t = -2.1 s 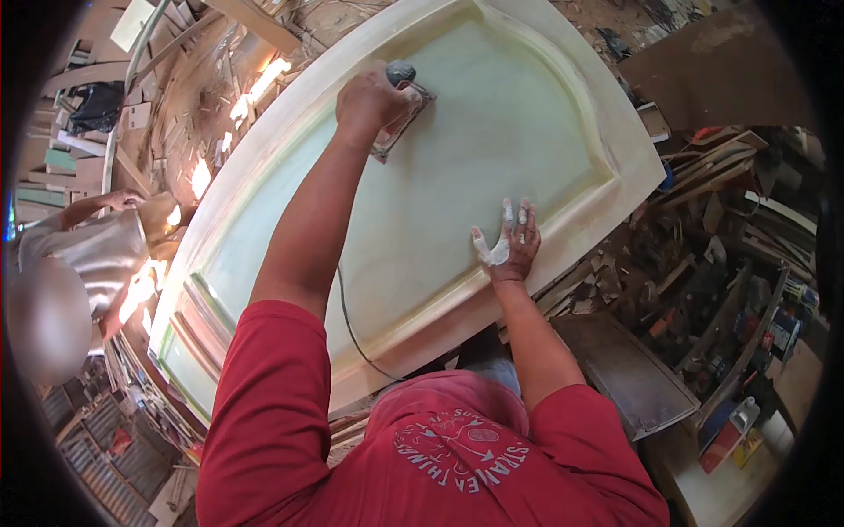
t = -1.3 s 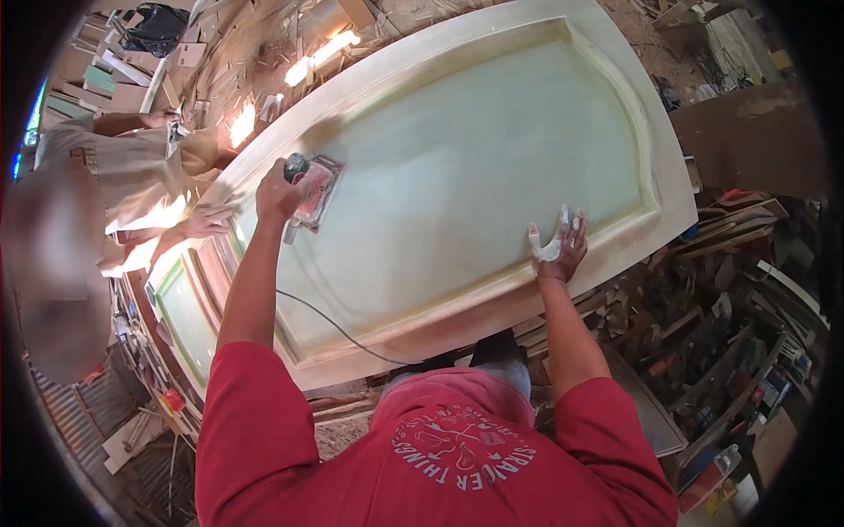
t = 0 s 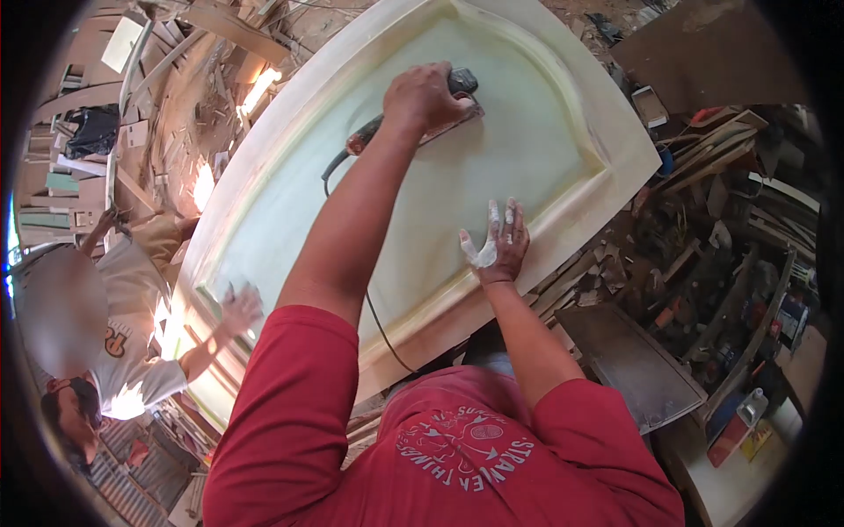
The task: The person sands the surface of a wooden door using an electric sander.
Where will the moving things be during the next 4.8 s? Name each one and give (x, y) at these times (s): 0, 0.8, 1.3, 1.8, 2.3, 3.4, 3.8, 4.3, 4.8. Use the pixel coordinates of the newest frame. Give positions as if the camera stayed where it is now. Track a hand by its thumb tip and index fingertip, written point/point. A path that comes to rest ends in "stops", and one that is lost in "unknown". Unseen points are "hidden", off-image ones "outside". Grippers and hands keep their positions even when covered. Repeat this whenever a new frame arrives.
corded electric sander: (433, 108) (375, 146) (282, 261) (298, 258) (398, 148) (293, 248) (248, 290) (283, 282) (256, 316)
left hand: (466, 103)/(443, 83) (397, 136)/(367, 125) (286, 264)/(265, 254) (298, 271)/(290, 247) (427, 151)/(405, 127) (295, 233)/(269, 240) (233, 277)/(221, 288) (288, 275)/(267, 283) (249, 308)/(236, 314)

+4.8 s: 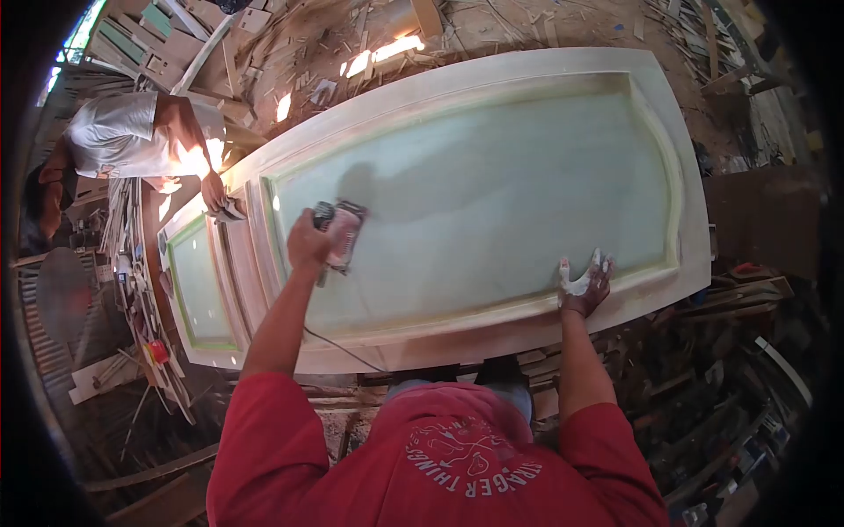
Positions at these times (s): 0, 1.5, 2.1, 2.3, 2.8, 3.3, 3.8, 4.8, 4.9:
corded electric sander: (340, 233) (495, 283) (441, 292) (393, 301) (423, 291) (512, 242) (458, 269) (471, 289) (491, 286)
left hand: (342, 221)/(317, 219) (496, 305)/(501, 277) (435, 316)/(440, 283) (386, 323)/(390, 291) (415, 313)/(427, 281) (519, 258)/(517, 230) (453, 290)/(456, 258) (467, 316)/(476, 288) (491, 312)/(499, 284)

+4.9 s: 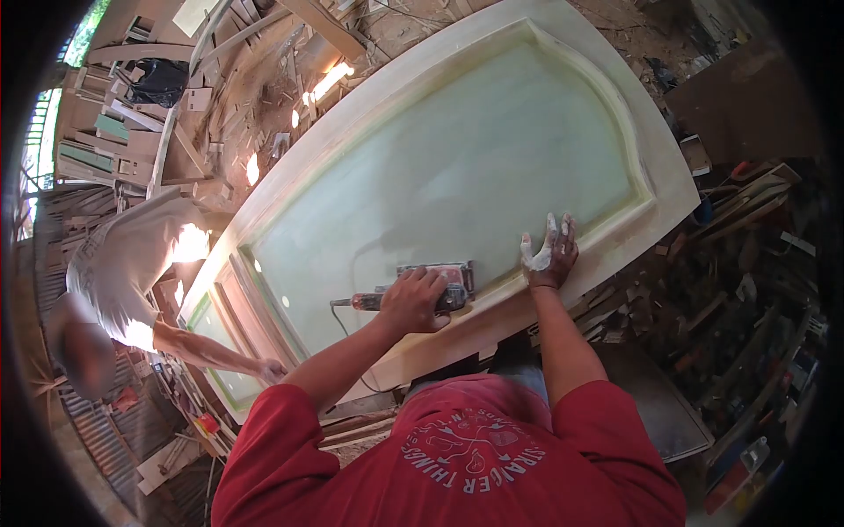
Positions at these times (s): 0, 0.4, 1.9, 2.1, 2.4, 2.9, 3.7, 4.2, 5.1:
corded electric sander: (435, 290) (467, 271) (504, 204) (507, 197) (477, 227) (387, 290) (393, 222) (455, 238) (346, 247)
left hand: (444, 314)/(441, 286) (482, 294)/(475, 266) (528, 215)/(516, 190) (530, 209)/(516, 184) (496, 240)/(484, 213) (389, 312)/(378, 284) (409, 230)/(385, 219) (471, 253)/(459, 224) (350, 256)/(330, 247)

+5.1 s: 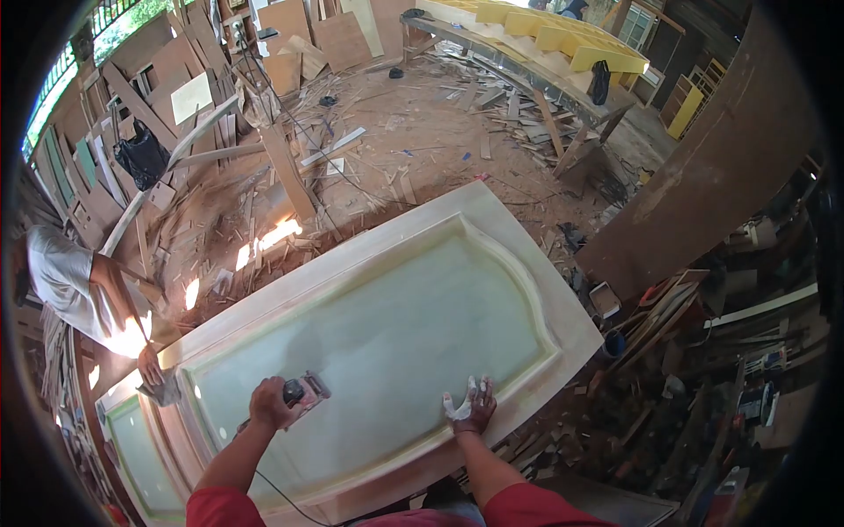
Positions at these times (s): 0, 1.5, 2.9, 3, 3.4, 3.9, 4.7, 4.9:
corded electric sander: (298, 395) (299, 383) (286, 386) (265, 389) (300, 384) (409, 352) (392, 338) (330, 357)
left hand: (302, 404)/(284, 392) (298, 378)/(283, 370) (290, 373)/(269, 367) (266, 375)/(246, 369) (306, 382)/(287, 375) (422, 339)/(401, 329) (351, 382)/(336, 365) (299, 406)/(277, 389)
right hand: (447, 397)/(473, 378) (471, 387)/(496, 374) (479, 387)/(492, 377) (479, 387)/(492, 377) (479, 387)/(492, 377) (474, 384)/(491, 375) (379, 338)/(399, 322) (321, 359)/(336, 338)

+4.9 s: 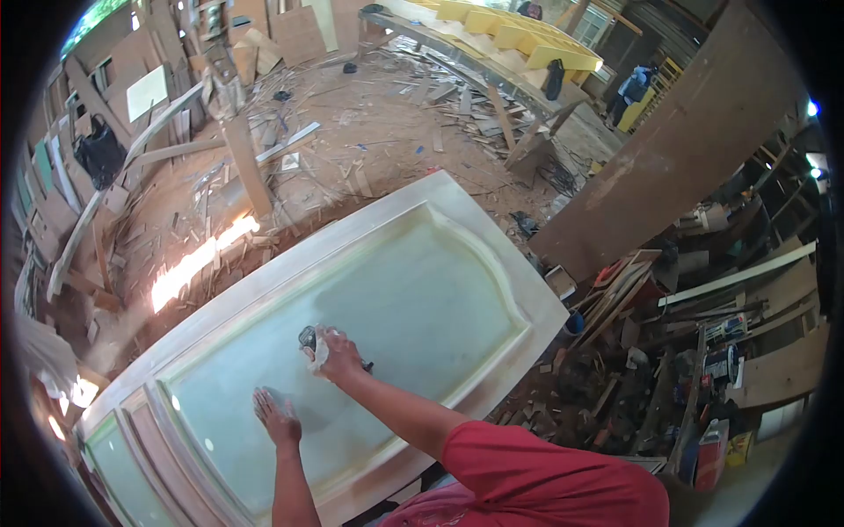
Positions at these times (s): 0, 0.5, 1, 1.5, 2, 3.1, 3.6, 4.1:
corded electric sander: (318, 347) (249, 380) (353, 336) (450, 305) (343, 343) (328, 311) (420, 255) (371, 281)
left hand: (286, 404)/(262, 389) (244, 414)/(219, 399) (280, 395)/(251, 376) (286, 372)/(258, 359) (257, 385)/(228, 375) (282, 380)/(250, 363) (350, 347)/(324, 323) (285, 352)/(258, 336)
right hand: (309, 350)/(322, 327) (241, 385)/(252, 360) (342, 322)/(364, 306) (447, 290)/(468, 281) (333, 336)/(350, 315) (319, 297)/(337, 280) (412, 229)/(431, 226) (363, 264)/(379, 249)

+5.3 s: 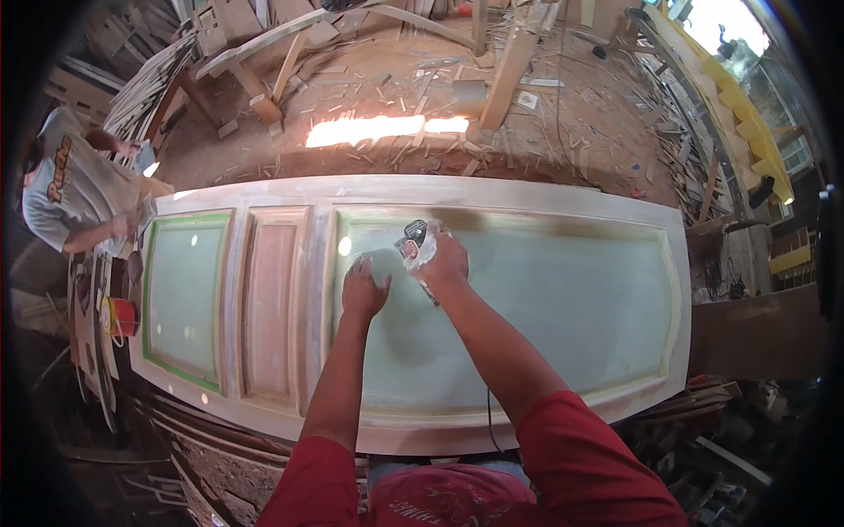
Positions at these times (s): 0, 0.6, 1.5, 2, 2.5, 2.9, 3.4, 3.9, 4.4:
corded electric sander: (418, 253) (609, 273) (608, 287) (466, 265) (380, 270) (498, 276) (632, 290) (640, 305) (525, 285)
left hand: (391, 276)/(367, 255) (521, 305)/(495, 263) (507, 292)/(493, 253) (411, 295)/(387, 260) (395, 345)/(363, 311) (447, 330)/(419, 294) (550, 337)/(536, 304) (587, 330)/(573, 306) (497, 289)/(481, 270)
right hand: (409, 249)/(434, 231) (614, 259)/(624, 255) (616, 268)/(627, 269) (464, 250)/(487, 238) (373, 272)/(396, 247) (495, 271)/(515, 256) (635, 280)/(643, 278) (647, 295)/(655, 292) (524, 282)/(540, 265)

